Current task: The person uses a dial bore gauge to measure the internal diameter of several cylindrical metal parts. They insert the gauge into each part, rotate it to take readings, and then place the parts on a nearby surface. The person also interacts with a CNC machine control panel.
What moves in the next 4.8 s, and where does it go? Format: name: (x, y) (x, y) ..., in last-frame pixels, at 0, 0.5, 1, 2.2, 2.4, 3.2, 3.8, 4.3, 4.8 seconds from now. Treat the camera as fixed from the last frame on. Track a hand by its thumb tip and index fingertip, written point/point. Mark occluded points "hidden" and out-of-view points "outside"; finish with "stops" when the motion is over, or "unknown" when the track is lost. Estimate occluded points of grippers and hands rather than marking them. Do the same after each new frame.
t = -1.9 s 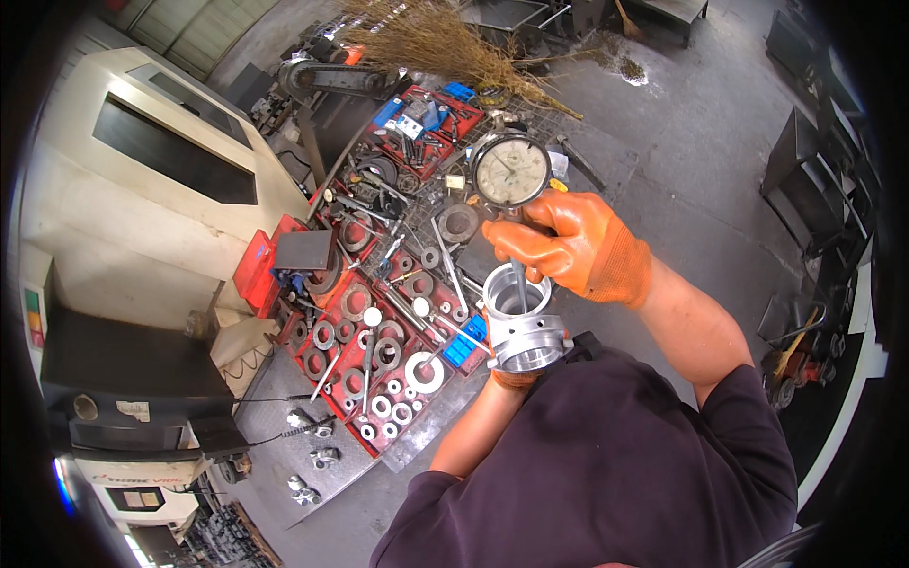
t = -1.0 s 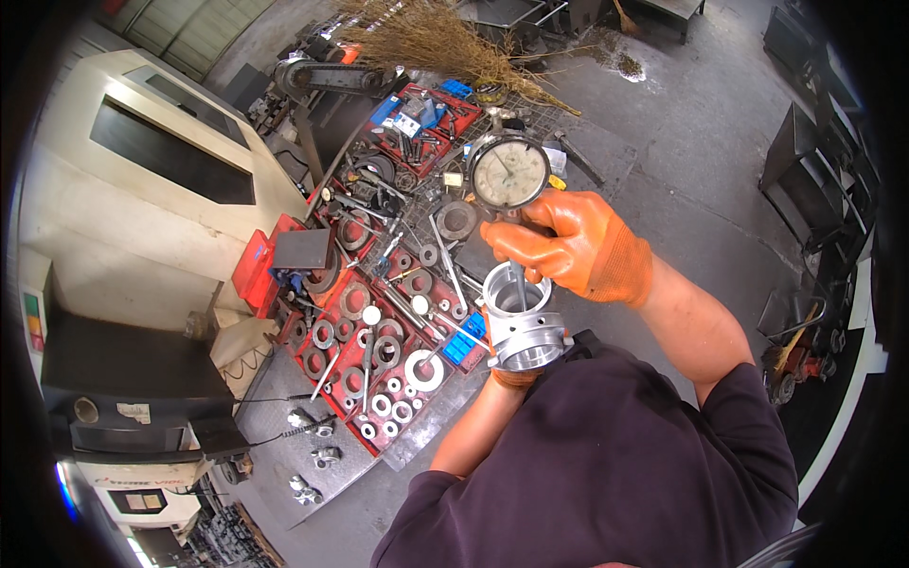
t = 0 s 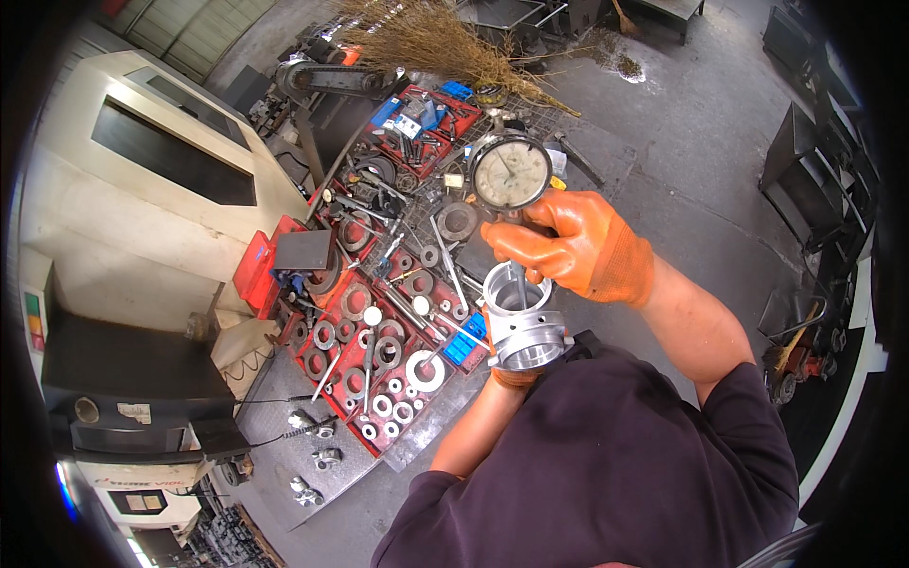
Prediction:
dial bore gauge: (511, 209) (514, 210) (516, 213) (518, 215) (517, 217) (624, 222) (765, 238) (737, 237) (733, 241)
cylindrical aluminium housing: (523, 321) (524, 322) (526, 321) (526, 324) (527, 325) (543, 338) (504, 374) (496, 358) (480, 342)
left hand: (487, 302)/(530, 284) (486, 305)/(530, 285) (490, 307)/(529, 281) (486, 307)/(529, 287) (488, 307)/(530, 288) (481, 312)/(545, 296) (434, 362)/(512, 311) (414, 358)/(513, 274) (408, 353)/(501, 269)
right hand: (522, 254)/(492, 240) (530, 265)/(499, 240) (525, 261)/(501, 244) (536, 270)/(499, 250) (535, 272)/(502, 252) (667, 199)/(620, 185) (802, 209)/(786, 204) (767, 214)/(742, 194) (763, 219)/(738, 198)

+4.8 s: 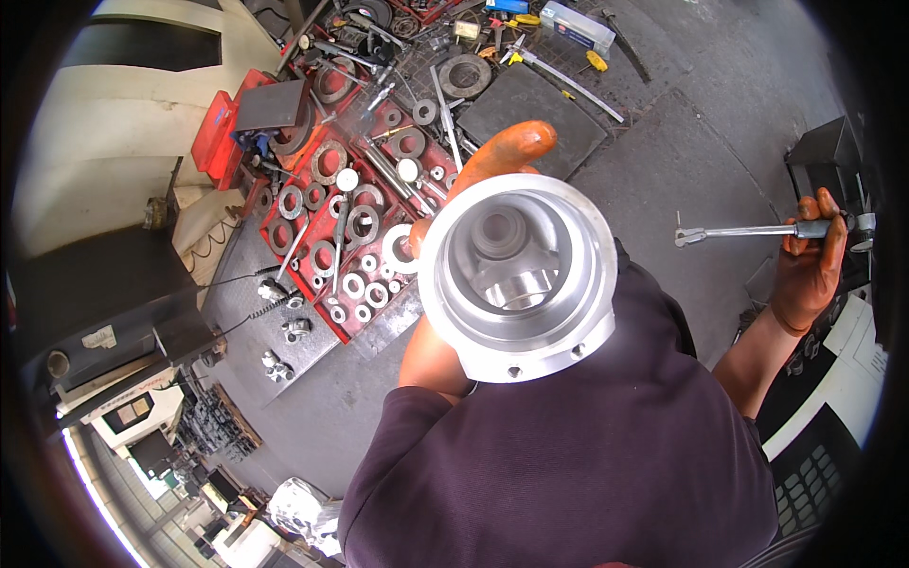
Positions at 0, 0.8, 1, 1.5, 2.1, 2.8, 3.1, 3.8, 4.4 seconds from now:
dial bore gauge: (800, 229) (786, 322) (756, 333) (728, 392) (757, 223) (682, 59) (681, 61) (686, 66) (727, 203)
cylindrical aluminium housing: (517, 277) (550, 259) (549, 260) (546, 256) (553, 224) (547, 192) (547, 192) (547, 196) (559, 218)
left hand: (395, 274)/(572, 165) (424, 249)/(539, 129) (436, 254)/(536, 135) (446, 244)/(523, 139) (452, 220)/(522, 144) (485, 184)/(539, 150) (481, 184)/(541, 150) (487, 184)/(537, 149) (575, 180)/(586, 157)

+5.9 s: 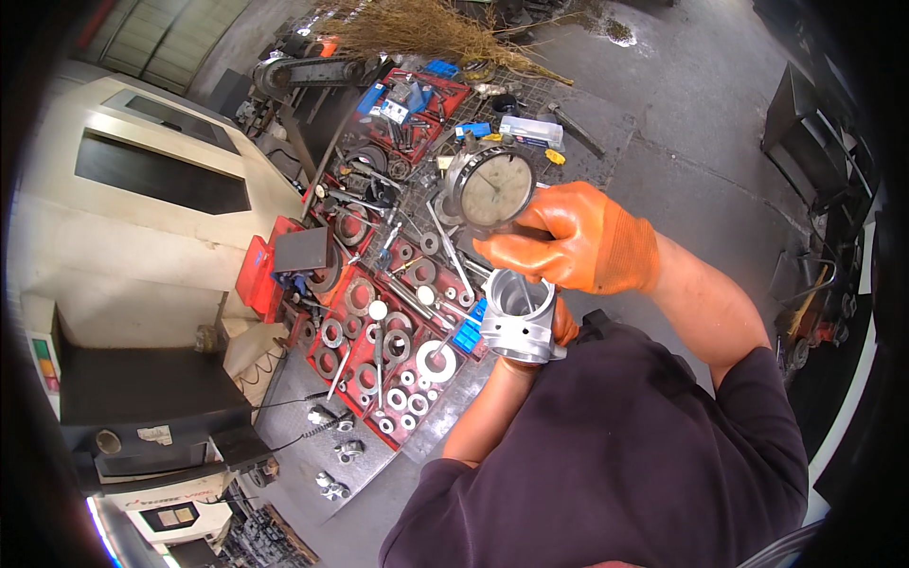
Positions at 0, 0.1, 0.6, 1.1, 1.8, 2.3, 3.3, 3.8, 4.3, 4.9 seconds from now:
dial bore gauge: (500, 213) (501, 213) (501, 211) (502, 209) (503, 207) (578, 177) (511, 161) (547, 178) (620, 334) (512, 180)
cylindrical aluminium housing: (518, 315) (519, 315) (518, 316) (518, 314) (522, 312) (513, 297) (505, 271) (502, 270) (502, 329) (513, 274)
left hand: (504, 290)/(548, 294) (506, 290)/(546, 291) (495, 288)/(550, 291) (507, 291)/(552, 297) (509, 285)/(541, 285) (439, 351)/(498, 262) (474, 302)/(522, 262) (484, 308)/(512, 272) (459, 303)/(505, 273) (478, 303)/(519, 272)
right hand: (508, 255)/(504, 253) (509, 259)/(507, 254) (518, 263)/(499, 258) (509, 258)/(513, 247) (518, 254)/(502, 242) (559, 190)/(536, 190) (518, 225)/(508, 206) (534, 242)/(510, 218) (543, 351)/(525, 320) (513, 235)/(497, 221)

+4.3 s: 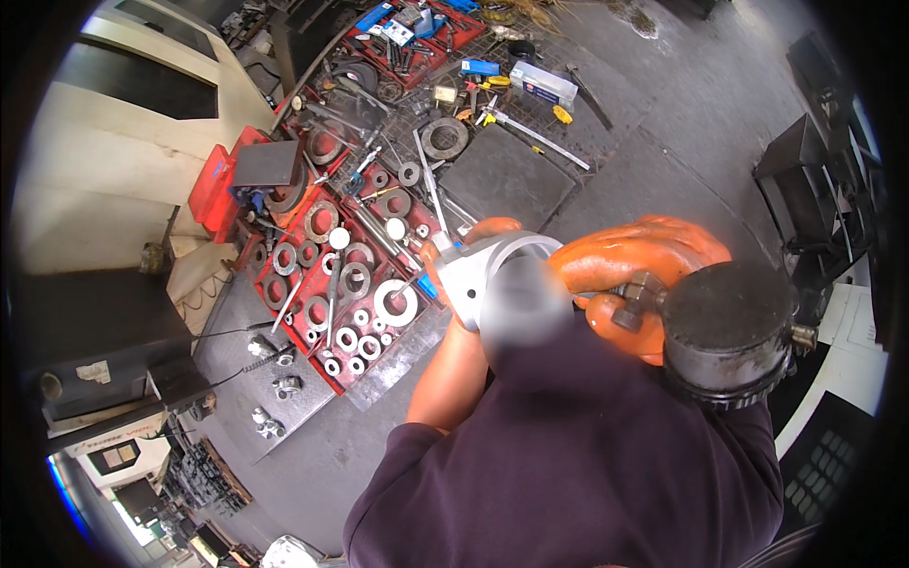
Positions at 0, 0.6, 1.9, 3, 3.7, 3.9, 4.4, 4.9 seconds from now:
dial bore gauge: (668, 315) (565, 116) (576, 118) stops
cylindrical aluminium housing: (494, 281) (509, 222) (510, 234) stops
left hand: (451, 243)/(507, 218) (466, 247)/(514, 221) (465, 245)/(532, 222) (469, 241)/(534, 222) (470, 239)/(534, 221) (470, 240)/(534, 221) stops
right hand: (576, 319)/(560, 277) (550, 176)/(538, 155) (566, 177)/(553, 150) (569, 179)/(549, 140) (571, 175)/(549, 132) (571, 177)/(550, 131) (568, 178)/(551, 144) (571, 169)/(547, 137)

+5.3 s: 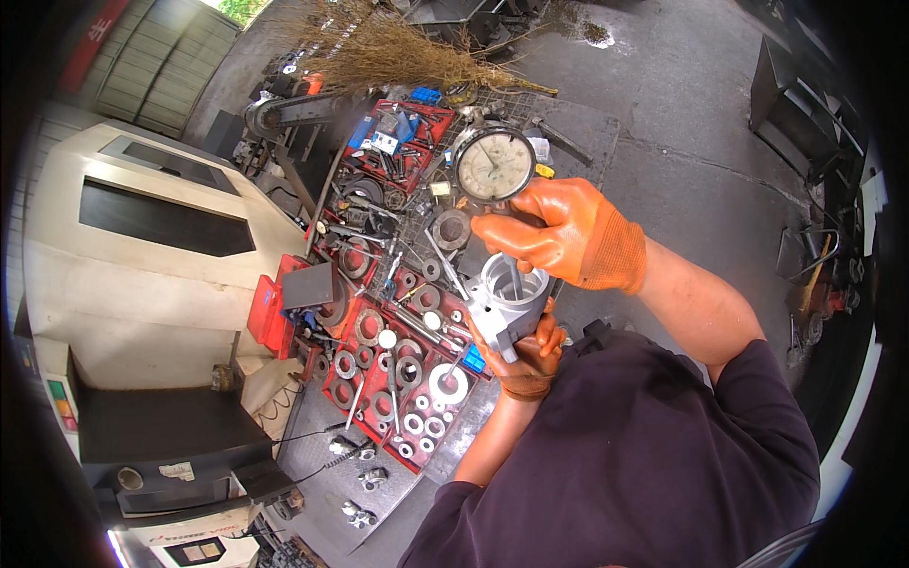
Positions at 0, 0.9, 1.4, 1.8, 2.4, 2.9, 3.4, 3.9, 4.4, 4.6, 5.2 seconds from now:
dial bore gauge: (500, 199) (568, 307) (484, 245) (475, 239) (480, 238) (480, 231) (482, 232) (480, 229) (483, 229) (483, 228) (613, 175)
cylindrical aluminium housing: (508, 301) (515, 331) (511, 319) (506, 325) (505, 323) (505, 321) (505, 321) (506, 320) (507, 319) (507, 318) (528, 324)
left hand: (478, 327)/(524, 292) (496, 313)/(548, 287) (487, 316)/(538, 304) (491, 315)/(546, 329) (491, 317)/(537, 306) (496, 319)/(535, 311) (495, 321)/(534, 315) (493, 319)/(528, 297) (494, 319)/(535, 308) (493, 318)/(534, 311) (481, 324)/(526, 308)
right hand: (512, 244)/(481, 232) (561, 328)/(527, 323) (504, 286)/(473, 275) (485, 278)/(499, 264) (491, 279)/(499, 264) (497, 268)/(492, 256) (489, 273)/(500, 257) (488, 271)/(505, 254) (489, 267)/(504, 254) (493, 270)/(504, 255) (604, 145)/(581, 157)

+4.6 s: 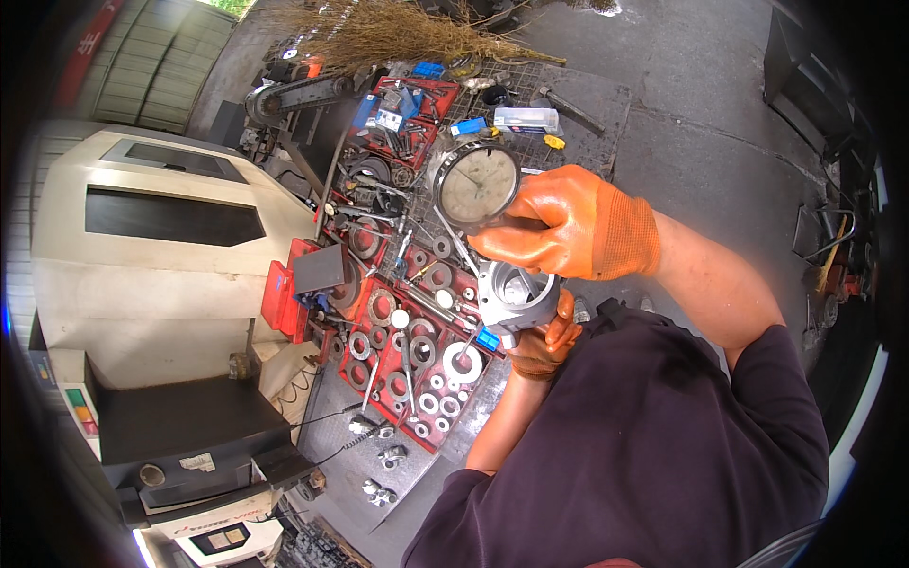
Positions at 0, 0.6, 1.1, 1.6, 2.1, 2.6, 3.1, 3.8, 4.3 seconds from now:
dial bore gauge: (484, 207) (623, 148) (682, 238) (678, 323) (600, 539) (547, 523) (561, 544) outside outside
cylindrical aluminium housing: (517, 298) (541, 302) (504, 302) (518, 329) (724, 493) (727, 531) outside outside outside
left hand: (503, 298)/(545, 291) (493, 302)/(538, 286) (468, 309)/(502, 293) (472, 325)/(519, 324) (725, 481)/(737, 460) (740, 530)/(736, 523) outside/(708, 559) (694, 561)/(698, 546) outside
right hand: (496, 253)/(509, 235) (613, 116)/(588, 128) (671, 228)/(675, 232) (675, 331)/(682, 330) (598, 534)/(596, 535) (547, 521)/(542, 519) (566, 540)/(565, 535) outside outside

